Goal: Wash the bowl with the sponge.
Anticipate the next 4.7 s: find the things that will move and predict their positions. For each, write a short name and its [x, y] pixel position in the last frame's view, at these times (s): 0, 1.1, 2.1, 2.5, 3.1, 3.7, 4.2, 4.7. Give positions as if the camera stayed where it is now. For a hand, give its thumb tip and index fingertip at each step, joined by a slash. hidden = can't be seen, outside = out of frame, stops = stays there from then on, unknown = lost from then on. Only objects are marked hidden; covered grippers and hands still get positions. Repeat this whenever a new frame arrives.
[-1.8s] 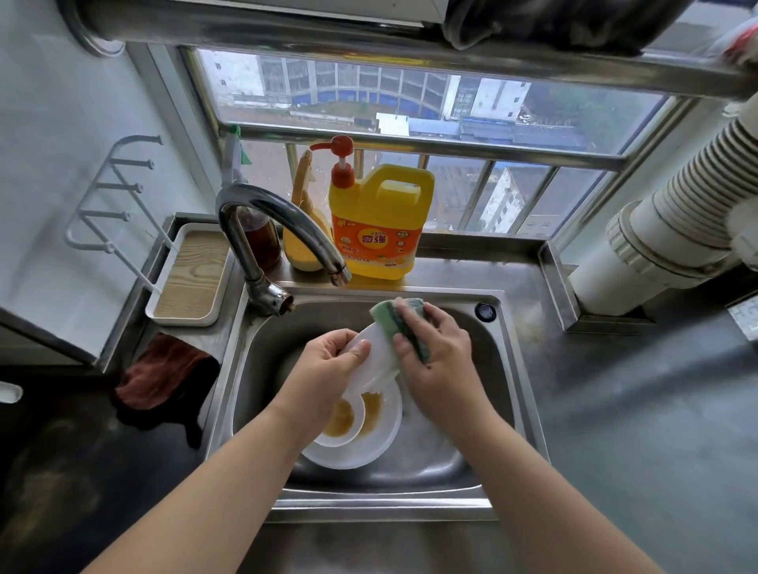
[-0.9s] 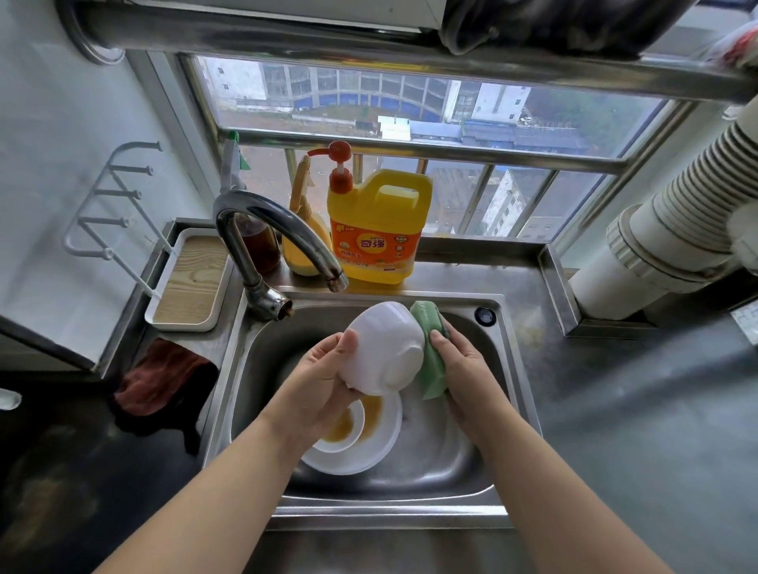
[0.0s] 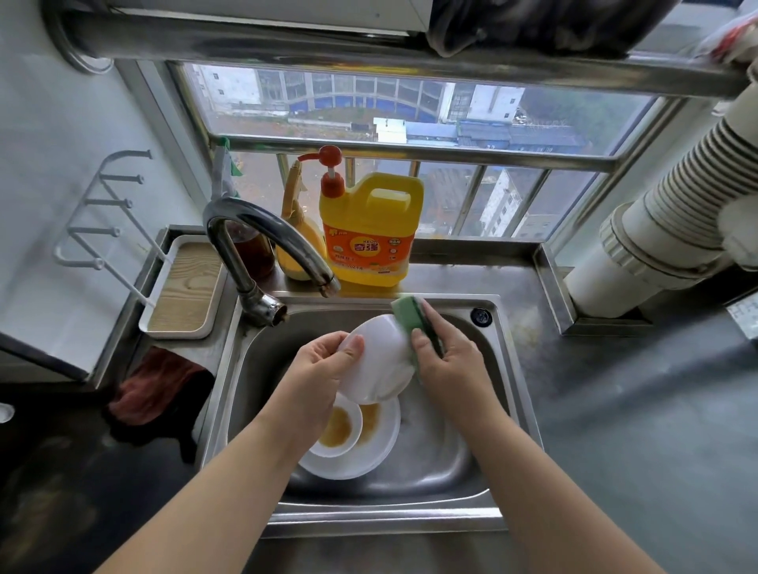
green sponge: [415, 322] [441, 327] [383, 330] [377, 317] [423, 347] [404, 324] [401, 345] [369, 346]
small white bowl: [377, 359] [384, 353] [358, 369] [357, 368] [373, 352] [379, 382] [362, 385] [345, 387]
left hand: [369, 340]/[375, 350] [352, 353]/[372, 340] [366, 349]/[366, 359] [365, 351]/[363, 361] [347, 347]/[342, 359] [365, 348]/[382, 360] [338, 358]/[362, 361] [327, 359]/[354, 365]
right hand: [413, 327]/[417, 292] [443, 317]/[419, 310] [373, 342]/[387, 297] [379, 324]/[387, 288] [419, 335]/[407, 324] [398, 336]/[409, 293] [391, 360]/[404, 313] [365, 372]/[364, 316]

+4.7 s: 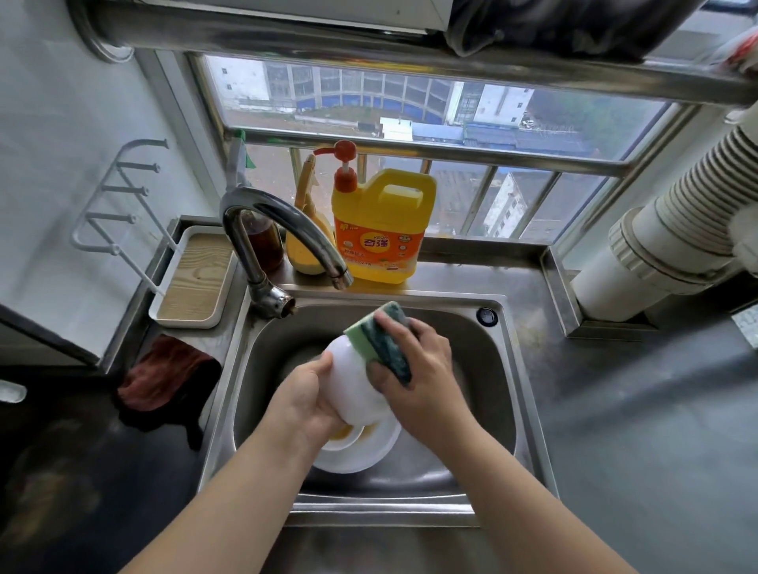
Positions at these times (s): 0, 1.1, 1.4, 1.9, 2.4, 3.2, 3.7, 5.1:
green sponge: [379, 340] [380, 366] [353, 347] [360, 333] [456, 399] [476, 387] [438, 386] [441, 395]
small white bowl: [354, 379] [330, 372] [329, 382] [330, 372] [385, 372] [427, 365] [431, 375] [431, 375]
small white bowl: [341, 434] [341, 434] [341, 434] [341, 434] [341, 434] [341, 434] [341, 434] [377, 406]
left hand: [336, 352]/[362, 359] [325, 351]/[329, 358] [342, 355]/[348, 356] [330, 359]/[339, 365] [381, 386]/[378, 384] [438, 395]/[437, 398] [399, 379]/[401, 377] [382, 404]/[357, 385]
right hand: [374, 365]/[375, 310] [376, 392]/[370, 342] [349, 373]/[345, 316] [350, 351]/[358, 302] [449, 388]/[453, 369] [471, 388]/[476, 363] [432, 383]/[438, 363] [434, 392]/[442, 368]

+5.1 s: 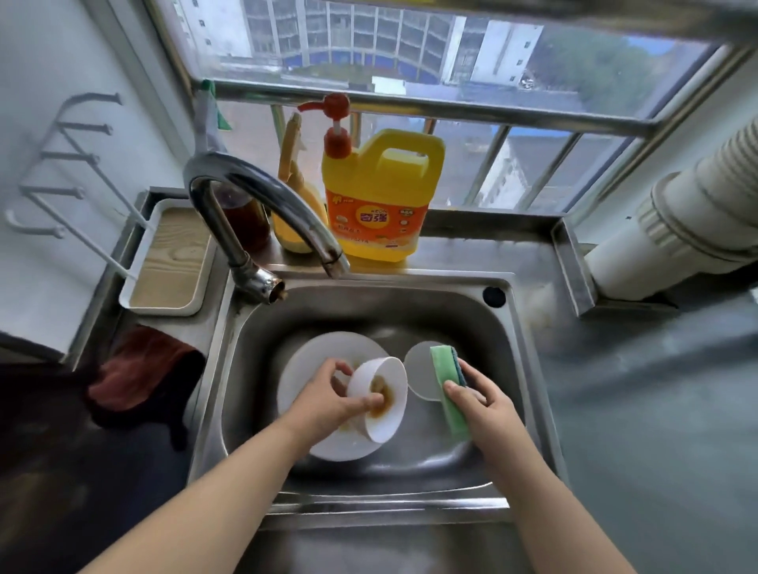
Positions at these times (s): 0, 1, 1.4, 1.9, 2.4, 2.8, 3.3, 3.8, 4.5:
green sponge: [449, 387] [456, 399] [418, 373] [410, 372] [395, 409] [394, 416] [407, 389] [395, 430] [383, 413]
small white bowl: [378, 398] [421, 414] [381, 394] [375, 385] [374, 367] [364, 361] [366, 363] [363, 355] [365, 347]
left hand: [384, 397]/[355, 374] [443, 450]/[421, 400] [407, 419]/[377, 383] [359, 374]/[364, 380] [390, 401]/[373, 362] [368, 369]/[357, 316] [360, 368]/[370, 329] [346, 314]/[374, 356] [358, 310]/[367, 326]
right hand: [441, 385]/[449, 357] [447, 418]/[453, 371] [410, 388]/[417, 340] [407, 401]/[406, 352] [384, 375]/[380, 359] [372, 379]/[356, 364] [396, 350]/[375, 350] [359, 392]/[344, 366] [361, 381]/[347, 359]

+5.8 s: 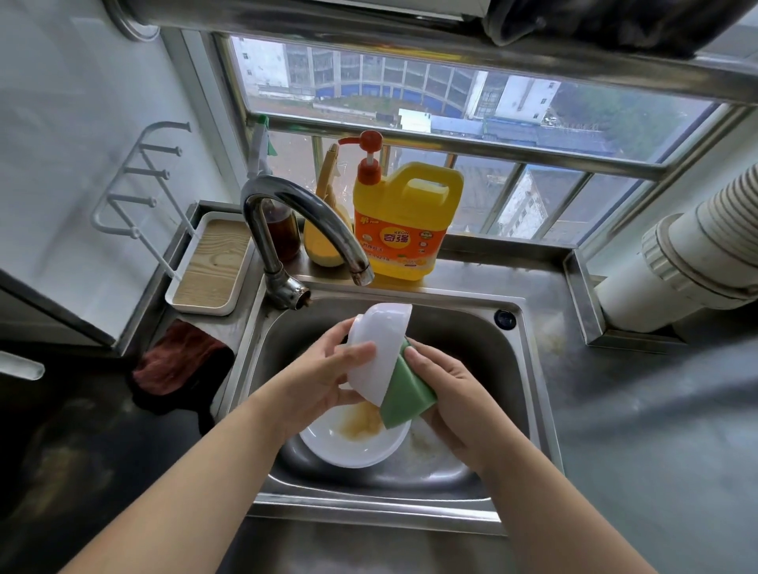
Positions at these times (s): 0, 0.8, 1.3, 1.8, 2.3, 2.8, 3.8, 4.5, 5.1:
green sponge: [405, 391] [403, 394] [406, 393] [389, 409] [395, 411] [403, 403] [390, 420] [396, 420] [387, 402]
small white bowl: [378, 350] [374, 352] [374, 357] [366, 365] [368, 357] [369, 366] [362, 363] [360, 363] [356, 353]
left hand: [383, 351]/[383, 326] [382, 343]/[385, 331] [378, 348]/[378, 325] [365, 319]/[383, 373] [375, 344]/[382, 327] [381, 387]/[374, 318] [381, 333]/[380, 349] [376, 333]/[381, 357] [360, 327]/[377, 346]
right hand: [404, 354]/[376, 342] [401, 359]/[373, 345] [404, 355]/[375, 344] [370, 383]/[357, 363] [376, 373]/[361, 352] [398, 362]/[369, 351] [367, 383]/[350, 363] [371, 381]/[351, 362] [357, 392]/[341, 366]

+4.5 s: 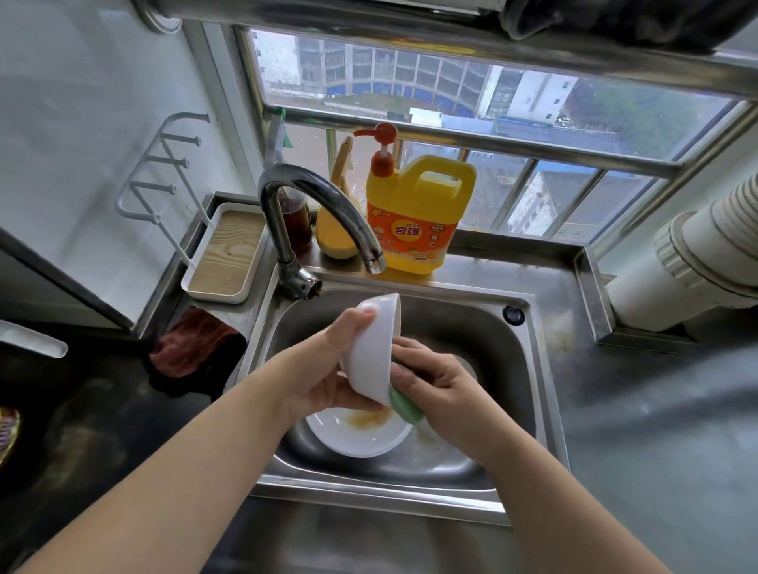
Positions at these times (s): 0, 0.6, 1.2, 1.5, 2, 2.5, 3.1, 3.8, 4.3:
green sponge: [405, 404] [397, 386] [380, 375] [382, 385] [373, 381] [440, 365] [408, 411] [430, 384] [433, 315]
small white bowl: [371, 349] [368, 339] [363, 355] [363, 352] [365, 360] [354, 347] [380, 364] [391, 352] [399, 359]
left hand: [388, 318]/[391, 345] [372, 312]/[387, 334] [353, 305]/[389, 356] [369, 313]/[385, 354] [370, 341]/[386, 345] [342, 316]/[360, 329] [349, 327]/[347, 320] [382, 352]/[382, 370] [387, 345]/[402, 356]
right hand: [381, 366]/[363, 346] [368, 375]/[352, 351] [383, 404]/[352, 380] [369, 387]/[347, 361] [379, 399]/[358, 382] [437, 380]/[431, 316] [415, 415]/[407, 383] [435, 389]/[419, 339] [431, 319]/[435, 285]

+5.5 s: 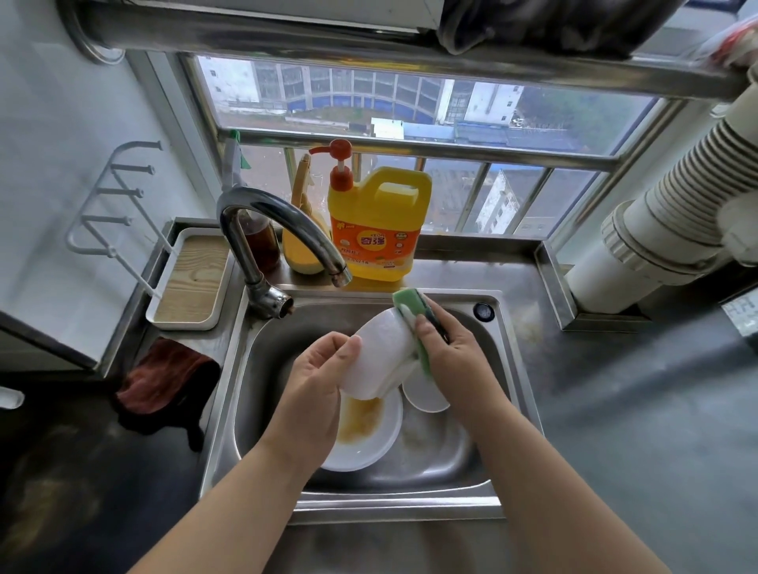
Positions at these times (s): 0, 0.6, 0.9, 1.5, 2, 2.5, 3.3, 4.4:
green sponge: [416, 320] [456, 328] [427, 332] [398, 316] [396, 300] [454, 321] [403, 311] [453, 338]
small white bowl: [379, 353] [400, 358] [384, 374] [368, 360] [366, 349] [395, 339] [376, 355] [399, 352]
left hand: [359, 342]/[363, 357] [366, 372]/[384, 337] [372, 358]/[387, 355] [372, 337]/[373, 354] [361, 331]/[358, 349] [365, 351]/[372, 327] [378, 337]/[381, 346] [363, 356]/[373, 336]
right hand: [414, 314]/[407, 290] [447, 322]/[435, 301] [416, 338]/[414, 294] [390, 326]/[392, 283] [389, 303]/[392, 270] [454, 310]/[441, 293] [393, 320]/[399, 281] [452, 328]/[430, 313]

